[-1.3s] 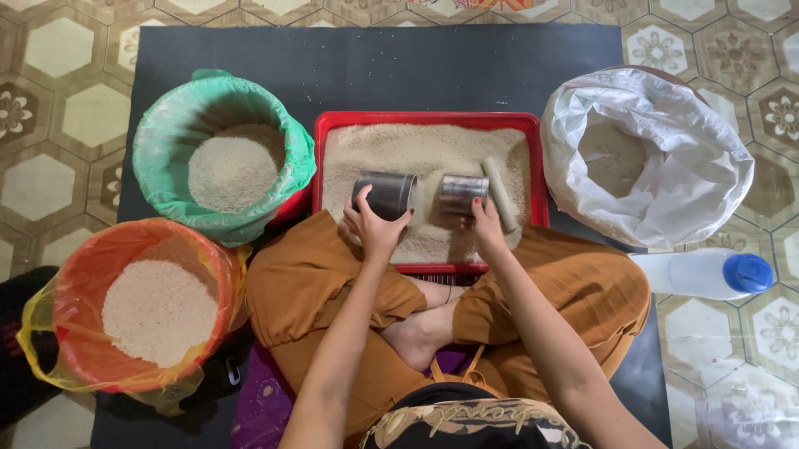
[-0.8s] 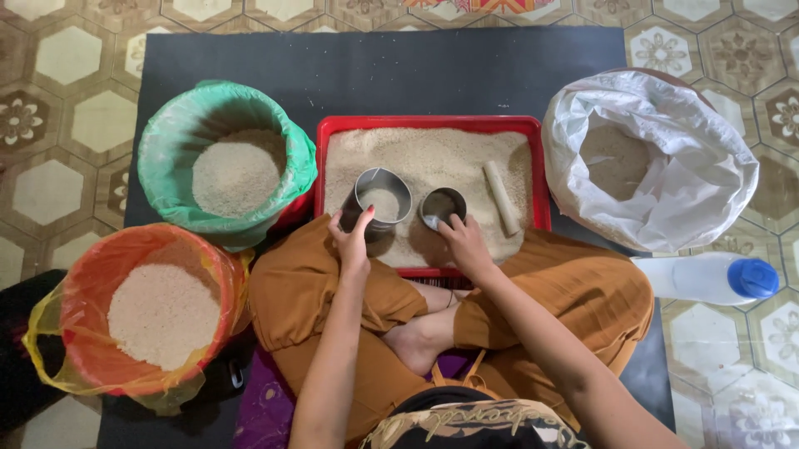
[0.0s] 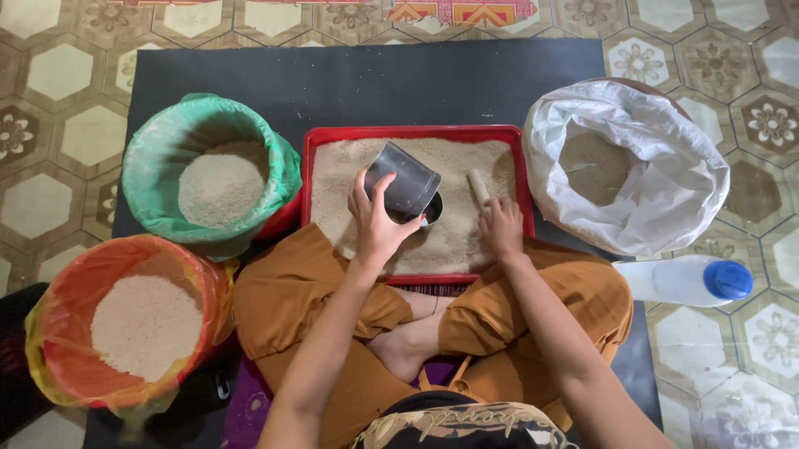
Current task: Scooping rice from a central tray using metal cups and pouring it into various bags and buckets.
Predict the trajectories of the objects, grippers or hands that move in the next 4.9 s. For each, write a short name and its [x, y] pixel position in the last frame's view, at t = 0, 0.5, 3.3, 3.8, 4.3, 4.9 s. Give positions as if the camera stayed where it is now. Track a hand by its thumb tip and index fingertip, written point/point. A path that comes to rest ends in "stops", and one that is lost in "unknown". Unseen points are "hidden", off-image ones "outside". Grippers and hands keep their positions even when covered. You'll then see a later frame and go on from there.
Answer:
large dark metal cup: [401, 181] [404, 174] [342, 212] [342, 212] [346, 209] [352, 204]
small shiny steel cup: [426, 208] [426, 208] [195, 176] [181, 181] [362, 201] [429, 209]
pale cylindrical leveling stick: [483, 200] [478, 198] [466, 200] stops
left hand: [422, 217]/[394, 172] [420, 212]/[406, 172] [142, 172]/[178, 165] [138, 179]/[172, 163] [335, 182]/[338, 184] [383, 234]/[369, 207]

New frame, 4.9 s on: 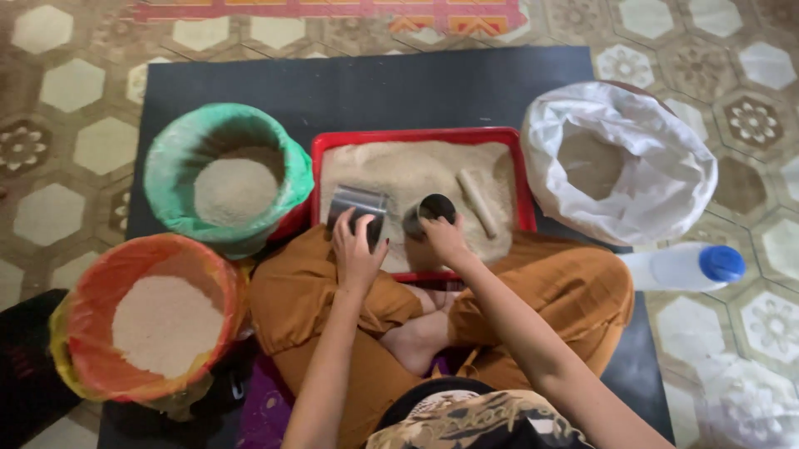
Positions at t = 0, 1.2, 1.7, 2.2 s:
large dark metal cup: [357, 212] [383, 207] [395, 192] [419, 184]
small shiny steel cup: [431, 215] [455, 206] [436, 215] [447, 215]
left hand: [387, 240]/[373, 214] [384, 205]/[343, 208] [418, 214]/[366, 189] [438, 222]/[402, 186]
right hand: [428, 229]/[422, 221] [456, 215]/[457, 210] [432, 247]/[433, 233] [472, 216]/[484, 206]

